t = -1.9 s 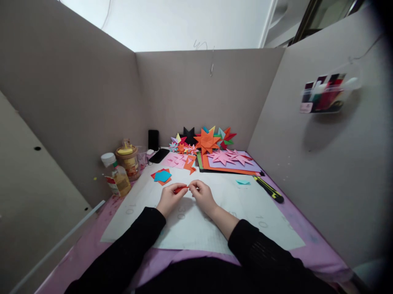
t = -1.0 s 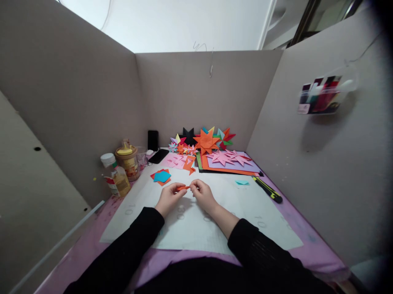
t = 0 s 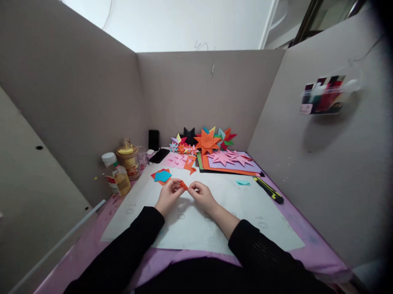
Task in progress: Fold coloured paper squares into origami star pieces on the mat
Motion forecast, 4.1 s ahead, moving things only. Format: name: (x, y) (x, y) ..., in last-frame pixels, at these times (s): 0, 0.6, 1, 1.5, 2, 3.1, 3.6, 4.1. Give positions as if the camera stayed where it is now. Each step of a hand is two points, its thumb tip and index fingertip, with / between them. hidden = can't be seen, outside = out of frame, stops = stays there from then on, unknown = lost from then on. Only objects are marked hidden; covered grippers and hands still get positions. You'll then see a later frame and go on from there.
left hand: (185, 188)/(182, 183) (187, 191)/(183, 182) (187, 190)/(182, 183) (186, 190)/(182, 184) (176, 182)/(173, 176) (176, 182)/(173, 178) (181, 184)/(178, 175) (185, 188)/(182, 179)

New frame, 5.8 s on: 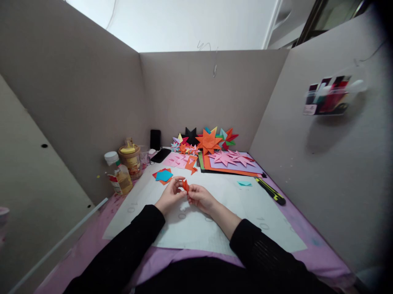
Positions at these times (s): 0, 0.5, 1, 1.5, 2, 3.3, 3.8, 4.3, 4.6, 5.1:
left hand: (188, 192)/(184, 179) (188, 190)/(183, 181) (187, 188)/(182, 182) (187, 189)/(185, 185) (187, 189)/(185, 190) (188, 191)/(184, 194) (183, 186)/(181, 190) stops
right hand: (188, 194)/(191, 193) (188, 190)/(191, 190) (188, 189)/(192, 187) (191, 188)/(194, 183) (190, 188)/(195, 185) (190, 190)/(195, 187) (190, 189)/(192, 185) (189, 191)/(191, 194) stops

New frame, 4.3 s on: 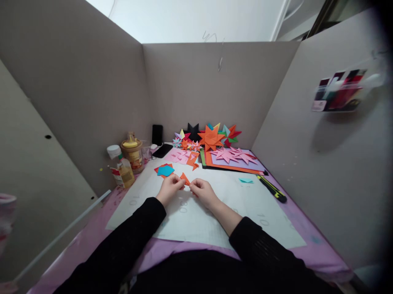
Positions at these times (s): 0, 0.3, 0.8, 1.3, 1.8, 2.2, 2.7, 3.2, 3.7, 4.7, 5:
left hand: (185, 180)/(183, 184) (185, 180)/(182, 185) (185, 180)/(181, 185) (185, 180)/(182, 185) (185, 180)/(181, 185) (185, 180)/(179, 184) (183, 178)/(175, 176) (188, 183)/(182, 177) stops

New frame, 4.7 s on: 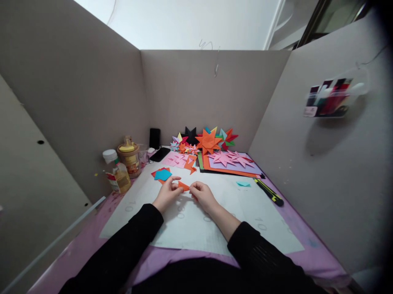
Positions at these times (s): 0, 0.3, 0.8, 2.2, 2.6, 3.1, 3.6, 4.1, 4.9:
left hand: (184, 188)/(181, 179) (184, 189)/(182, 181) (186, 190)/(183, 183) (185, 188)/(183, 182) (185, 189)/(182, 188) (181, 191)/(183, 194) (183, 187)/(180, 182) (185, 187)/(181, 183) (187, 191)/(183, 184)

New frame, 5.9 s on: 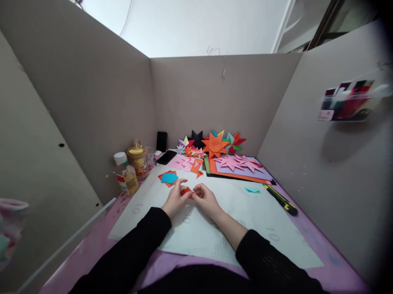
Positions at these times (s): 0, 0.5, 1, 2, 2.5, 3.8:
small orange folded paper: (188, 193) (195, 186) (197, 189) (193, 192) stops
left hand: (191, 192)/(188, 182) (193, 194)/(191, 198) (191, 193)/(191, 193) (189, 193)/(192, 194) (188, 192)/(190, 191) (192, 193)/(192, 191)

